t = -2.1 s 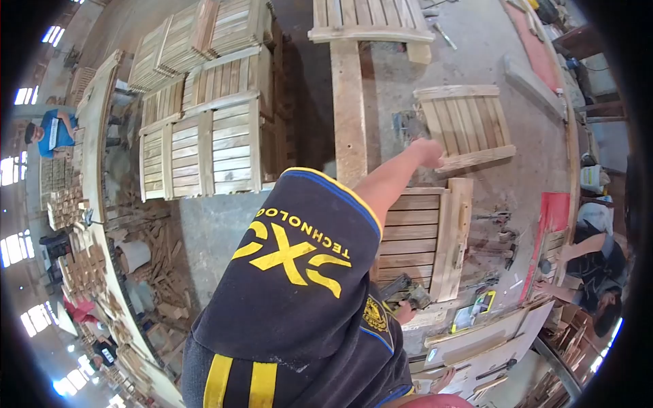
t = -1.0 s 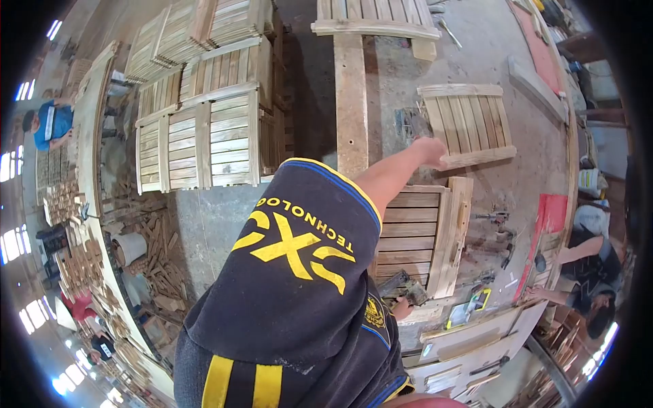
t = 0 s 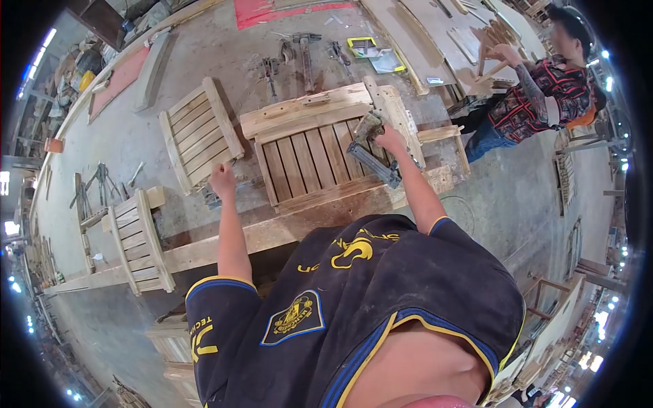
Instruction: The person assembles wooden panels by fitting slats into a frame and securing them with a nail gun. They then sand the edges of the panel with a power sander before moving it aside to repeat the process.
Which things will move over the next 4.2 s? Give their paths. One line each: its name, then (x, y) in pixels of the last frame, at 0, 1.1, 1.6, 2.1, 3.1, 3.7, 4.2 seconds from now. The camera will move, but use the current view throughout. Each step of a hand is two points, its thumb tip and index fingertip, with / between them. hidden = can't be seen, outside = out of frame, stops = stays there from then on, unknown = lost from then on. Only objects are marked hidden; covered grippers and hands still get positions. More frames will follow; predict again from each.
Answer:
pneumatic nail gun: (371, 146) (371, 144) (370, 146) (371, 156) (362, 124) (356, 121) (352, 122)
right hand: (378, 139)/(384, 129) (380, 139)/(385, 129) (379, 138)/(384, 126) (372, 158)/(373, 155) (355, 119)/(368, 121) (350, 117)/(355, 122) (346, 119)/(349, 122)

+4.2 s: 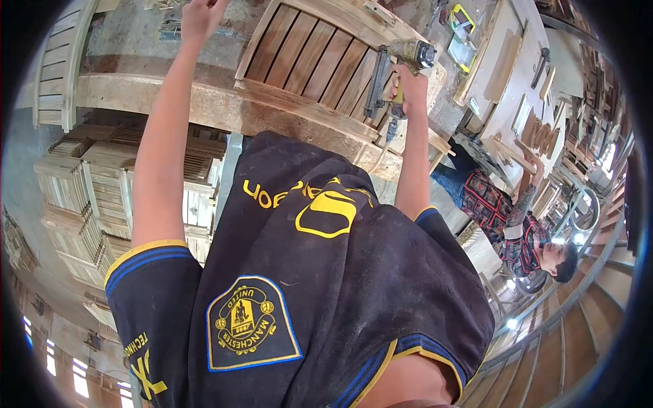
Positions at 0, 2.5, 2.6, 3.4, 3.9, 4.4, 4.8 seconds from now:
pneumatic nail gun: (398, 74) hidden hidden (348, 145) (352, 143) (374, 154) (382, 154)

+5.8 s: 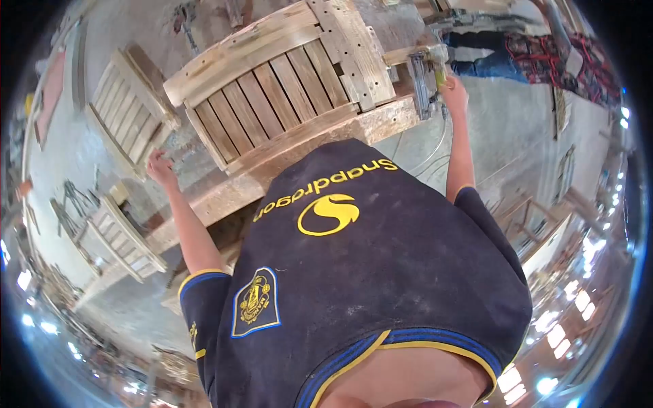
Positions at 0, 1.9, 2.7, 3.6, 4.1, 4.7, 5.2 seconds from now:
slatted wooden panel: (270, 102) (270, 102) (270, 102) (256, 102) (268, 105) (260, 97) (150, 225)
toggle clamp with red and black lever: (185, 22) (185, 22) (175, 10) stops
metal toggle clamp with red handle: (175, 153) hidden (165, 177) stops
left hand: (153, 152)/(161, 150) (184, 169)/(178, 170) (126, 19)/(140, 10) (215, 157)/(210, 160) (225, 142)/(203, 143) (234, 135)/(241, 138) (154, 255)/(161, 246)
right hand: (439, 86)/(445, 78) (416, 97)/(430, 101) outside (265, 52)/(280, 26) (332, 90)/(333, 88) (342, 87)/(344, 85) (188, 140)/(205, 126)

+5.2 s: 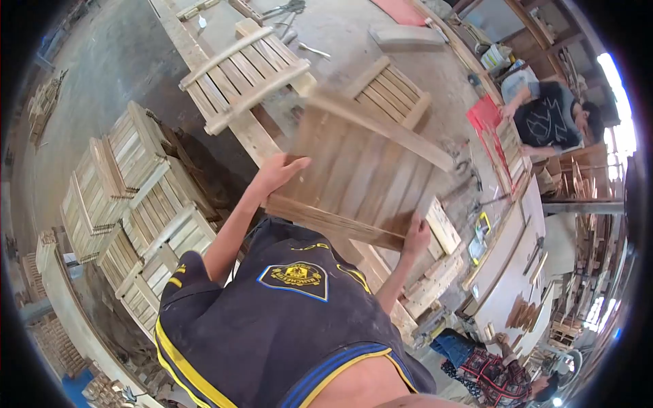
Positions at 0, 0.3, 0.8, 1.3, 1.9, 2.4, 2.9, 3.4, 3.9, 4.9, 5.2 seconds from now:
slatted wooden panel: (357, 173) (257, 106) (235, 71) (237, 71) (245, 68) (266, 63) stops
slatted wooden panel: (388, 95) (388, 95) (388, 95) (388, 95) (388, 95) (388, 95) (379, 107) (378, 150) (399, 228) (399, 240) (396, 238)
left hand: (308, 162)/(299, 163) (213, 126)/(211, 135) (202, 108)/(195, 125) (219, 132)/(205, 132) (220, 131)/(207, 128) (279, 106)/(275, 106) (350, 116)/(348, 131) (353, 157)/(341, 161) (409, 198)/(389, 198) (380, 212)/(363, 204) (368, 207)/(363, 200)
right hand: (416, 215)/(415, 220) (320, 94)/(334, 100) (293, 49)/(301, 43) (311, 65)/(303, 59) (312, 69)/(306, 59) (393, 131)/(407, 140) (390, 118)/(391, 128) (447, 283)/(448, 274) (471, 314)/(472, 313) (397, 273)/(398, 274) (396, 272)/(396, 275)

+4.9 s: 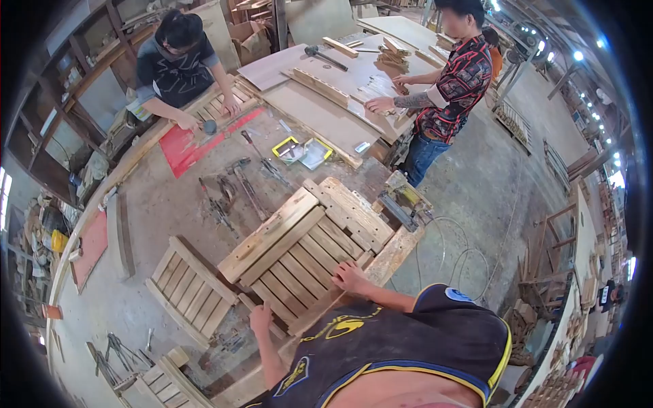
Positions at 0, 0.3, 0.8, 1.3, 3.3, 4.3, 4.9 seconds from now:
left hand: (273, 304)/(270, 318) (272, 313)/(266, 315) (274, 312)/(269, 316) (195, 357)/(199, 359) unknown

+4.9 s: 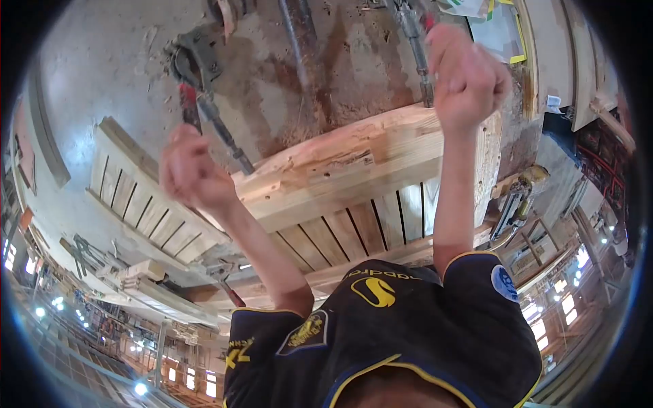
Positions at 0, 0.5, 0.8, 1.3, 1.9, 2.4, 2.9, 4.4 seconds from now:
pneumatic nail gun: (513, 207) (513, 207) (512, 203) (485, 299) (461, 285) (415, 298) (368, 319) (313, 325)
metal toggle clamp with red handle: (225, 273) (224, 270) (223, 268) (230, 251) (230, 251) (227, 257) (228, 264) hidden
left hand: (182, 144)/(204, 146) (206, 301)/(209, 292) (242, 287)/(236, 281) (234, 274)/(232, 268) (228, 275)/(224, 269) (227, 275)/(224, 266) (227, 279)/(229, 273) (222, 292)/(229, 289)
right hand: (463, 59)/(443, 57) (541, 193)/(545, 187) (521, 186)/(525, 176) (500, 257)/(497, 250) (459, 241)/(458, 237) (416, 255)/(416, 249) (372, 278)/(378, 269) (338, 314)/(326, 300)

